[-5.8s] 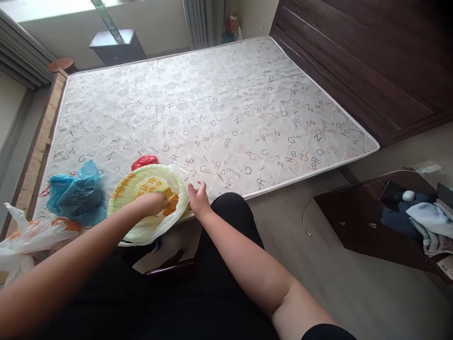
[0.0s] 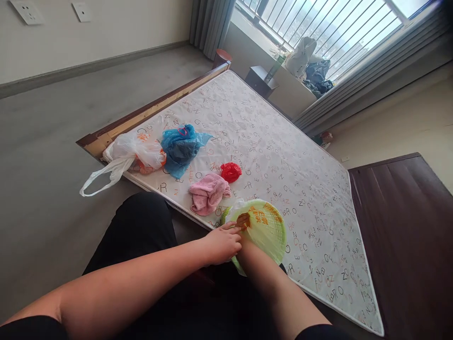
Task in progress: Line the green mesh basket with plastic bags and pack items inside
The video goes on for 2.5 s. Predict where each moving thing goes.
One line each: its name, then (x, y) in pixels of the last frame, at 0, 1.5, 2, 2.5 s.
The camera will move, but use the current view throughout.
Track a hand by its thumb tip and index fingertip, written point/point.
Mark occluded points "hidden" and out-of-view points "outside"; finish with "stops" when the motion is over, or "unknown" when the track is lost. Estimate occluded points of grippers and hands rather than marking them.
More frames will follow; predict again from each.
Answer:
white plastic bag with orange print: (256, 230) (258, 220) stops
green mesh basket: (258, 233) (259, 223) stops
left hand: (237, 253)/(235, 252) (236, 218)/(233, 197) (237, 209)/(234, 198) (227, 210)/(226, 210)

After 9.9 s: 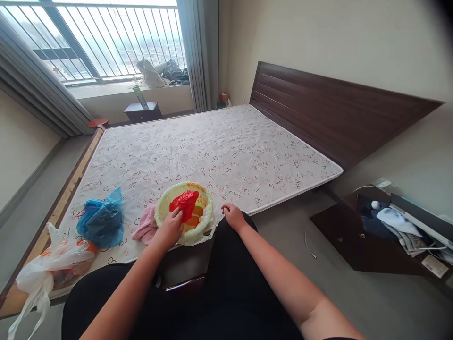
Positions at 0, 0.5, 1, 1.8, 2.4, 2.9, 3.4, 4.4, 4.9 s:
white plastic bag with orange print: (186, 213) (186, 213) (186, 213) (186, 213) (186, 215) (185, 216) (185, 234) (177, 254) (176, 251)
green mesh basket: (185, 214) (185, 214) (185, 214) (185, 214) (183, 218) (179, 220) (175, 240) (147, 266) (134, 273)
crumpled red plastic bag: (184, 204) (189, 218) (189, 218) (189, 218) (189, 218) (186, 222) (183, 228) (183, 239) (181, 237)
left hand: (182, 222)/(185, 214) (159, 218)/(163, 220) unknown
right hand: (225, 209)/(220, 210) (226, 210)/(221, 211) (224, 214)/(220, 215) (225, 213)/(223, 215) (203, 221)/(210, 210) (209, 218)/(208, 204) (211, 224)/(207, 209) (191, 224)/(194, 224) (187, 218)/(192, 217)

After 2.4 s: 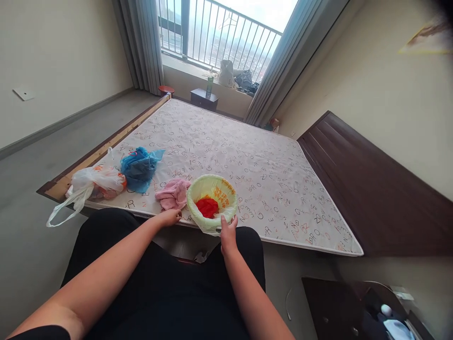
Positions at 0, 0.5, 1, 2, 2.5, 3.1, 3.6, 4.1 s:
white plastic bag with orange print: (212, 203) (209, 203) (203, 218) (195, 230) (196, 227) (198, 220) (203, 207) (204, 192)
green mesh basket: (212, 204) (208, 204) (202, 218) (192, 225) (192, 224) (191, 216) (197, 195) (197, 195)
crumpled red plastic bag: (207, 207) (203, 208) (199, 212) (197, 220) (198, 218) (201, 211) (203, 206) (203, 200)
left hand: (181, 220)/(181, 220) (184, 204)/(184, 204) unknown
right hand: (222, 217)/(229, 211) (227, 218)/(230, 206) (228, 223)/(228, 208) (216, 213)/(216, 214) (218, 206)/(219, 208) (216, 200)/(221, 202) (234, 198)/(234, 195) (243, 198)/(245, 200)

